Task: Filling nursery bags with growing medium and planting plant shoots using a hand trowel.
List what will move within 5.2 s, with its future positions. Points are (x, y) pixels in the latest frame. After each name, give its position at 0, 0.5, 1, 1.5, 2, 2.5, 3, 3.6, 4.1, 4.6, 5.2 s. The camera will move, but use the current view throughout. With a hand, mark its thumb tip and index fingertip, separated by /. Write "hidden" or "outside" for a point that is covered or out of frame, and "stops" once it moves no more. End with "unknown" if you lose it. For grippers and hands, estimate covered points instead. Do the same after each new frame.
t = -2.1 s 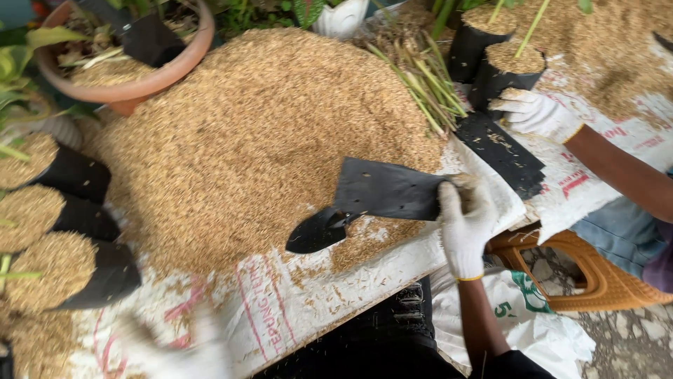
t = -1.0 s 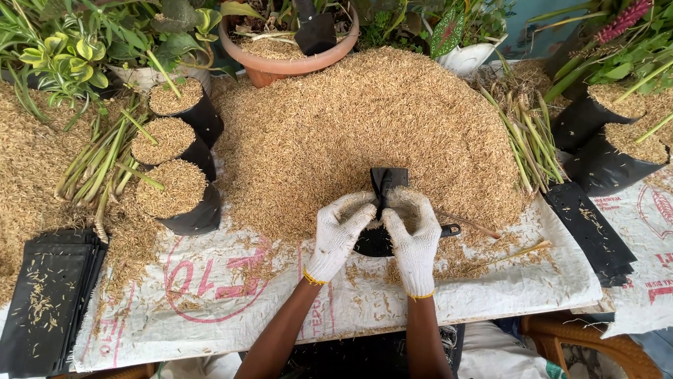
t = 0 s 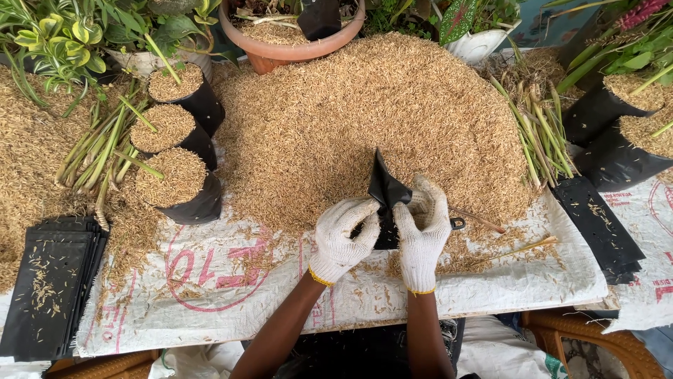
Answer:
black plastic nursery bag: (386, 187) (382, 187) (386, 187) (391, 187) (386, 190) (383, 190) (381, 191) (384, 191) (381, 194) (380, 191) (370, 198)
left hand: (384, 222)/(377, 200) (370, 204)/(370, 199) (354, 196)/(353, 197) (357, 196)/(355, 197) (370, 200)/(362, 204) (372, 206)/(364, 205) (376, 209)/(367, 207) (382, 215)/(375, 209) (385, 223)/(379, 216) (381, 218)/(375, 209) (363, 206)/(359, 204)
right hand: (396, 202)/(418, 181) (386, 202)/(411, 186) (421, 205)/(438, 187) (426, 196)/(449, 182) (390, 221)/(397, 206) (382, 217)/(377, 211) (377, 221)/(376, 211) (373, 233)/(394, 185) (379, 227)/(395, 192) (378, 216)/(381, 199) (416, 204)/(418, 192)

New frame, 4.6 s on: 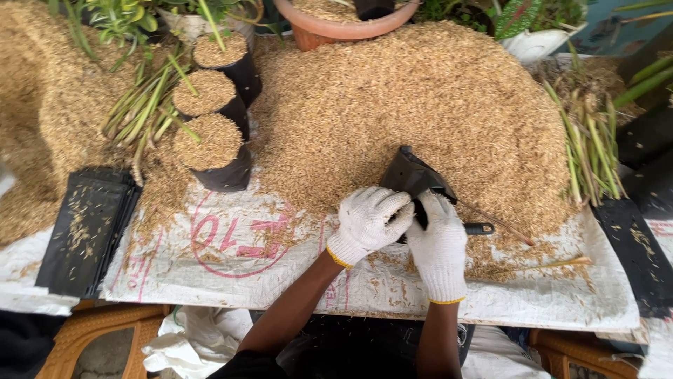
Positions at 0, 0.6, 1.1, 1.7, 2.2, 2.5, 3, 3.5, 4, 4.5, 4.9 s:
black plastic nursery bag: (415, 182) (405, 186) (399, 186) (400, 185) (399, 184) (400, 184) (399, 184) (405, 182) (413, 180) (405, 181) (415, 184)
black hand trowel: (431, 226) (431, 226) (431, 226) (431, 226) (426, 230) (448, 218) (471, 214) (447, 200) (458, 194) (462, 185) (458, 187)
left hand: (413, 209)/(409, 199) (397, 194)/(393, 192) (382, 184)/(376, 180) (382, 184)/(377, 180) (381, 184)/(377, 179) (381, 184)/(376, 178) (381, 184)/(375, 179) (382, 177)/(379, 175) (377, 178)/(372, 177) (371, 174)/(368, 174) (385, 176)/(383, 174)
right hand: (408, 207)/(414, 190) (453, 199)/(458, 187) (449, 227)/(465, 203) (448, 236)/(467, 210) (449, 239)/(462, 221) (473, 218)/(483, 217) (523, 218)/(533, 221) (473, 204)/(479, 200) (482, 193)/(486, 192) (482, 194)/(487, 191) (469, 196)/(474, 192)

